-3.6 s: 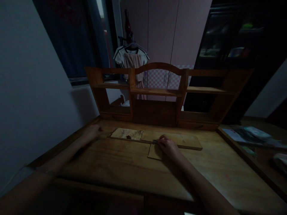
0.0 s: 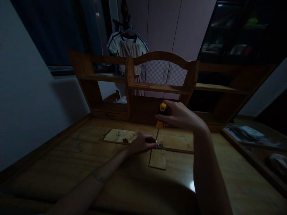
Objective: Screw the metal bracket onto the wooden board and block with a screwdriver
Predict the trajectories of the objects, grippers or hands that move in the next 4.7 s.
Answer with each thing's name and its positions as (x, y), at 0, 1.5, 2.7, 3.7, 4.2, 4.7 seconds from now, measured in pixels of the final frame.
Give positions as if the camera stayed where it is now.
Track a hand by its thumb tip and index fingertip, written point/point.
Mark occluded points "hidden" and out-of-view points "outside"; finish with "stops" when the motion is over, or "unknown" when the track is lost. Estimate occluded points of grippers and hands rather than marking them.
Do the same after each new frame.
right hand: (158, 116)/(164, 113) (156, 114)/(155, 107) (156, 113)/(156, 110) (158, 115)/(157, 112) stops

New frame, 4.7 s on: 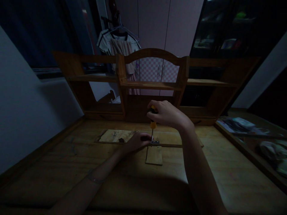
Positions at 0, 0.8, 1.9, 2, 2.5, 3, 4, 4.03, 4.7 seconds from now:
right hand: (149, 113)/(150, 111) (149, 109)/(151, 111) (153, 112)/(149, 108) (153, 113)/(149, 109) (152, 110)/(149, 105) (156, 109)/(152, 101) (149, 106)/(151, 104) (149, 106)/(151, 105) (152, 106)/(156, 106)

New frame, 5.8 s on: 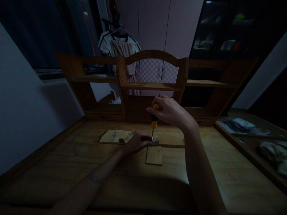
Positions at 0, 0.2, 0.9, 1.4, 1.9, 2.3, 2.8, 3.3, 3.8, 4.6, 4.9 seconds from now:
right hand: (151, 109)/(155, 108) (156, 111)/(153, 108) (156, 112)/(151, 108) (153, 113)/(151, 108) (152, 115)/(151, 110) (146, 112)/(154, 109) (149, 112)/(157, 111) (152, 113)/(153, 110) (159, 114)/(155, 109) (158, 111)/(160, 109) (160, 115)/(153, 105)

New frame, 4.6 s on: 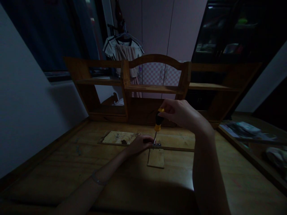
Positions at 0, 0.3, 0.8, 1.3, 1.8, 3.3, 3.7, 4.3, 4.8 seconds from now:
right hand: (161, 114)/(163, 111) (163, 118)/(156, 108) (160, 118)/(158, 110) (159, 117)/(158, 110) (159, 119)/(156, 111) (162, 117)/(155, 111) (157, 117)/(157, 111) stops

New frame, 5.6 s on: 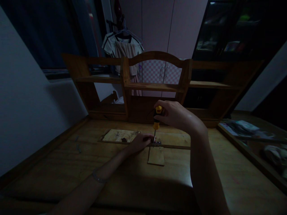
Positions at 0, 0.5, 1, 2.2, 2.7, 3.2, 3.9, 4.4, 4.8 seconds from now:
left hand: (151, 140)/(156, 140) (153, 150)/(154, 135) (154, 148)/(154, 134) (153, 145)/(154, 135) (154, 148)/(153, 133) stops
right hand: (157, 117)/(156, 109) (154, 115)/(155, 111) (152, 114)/(152, 109) stops

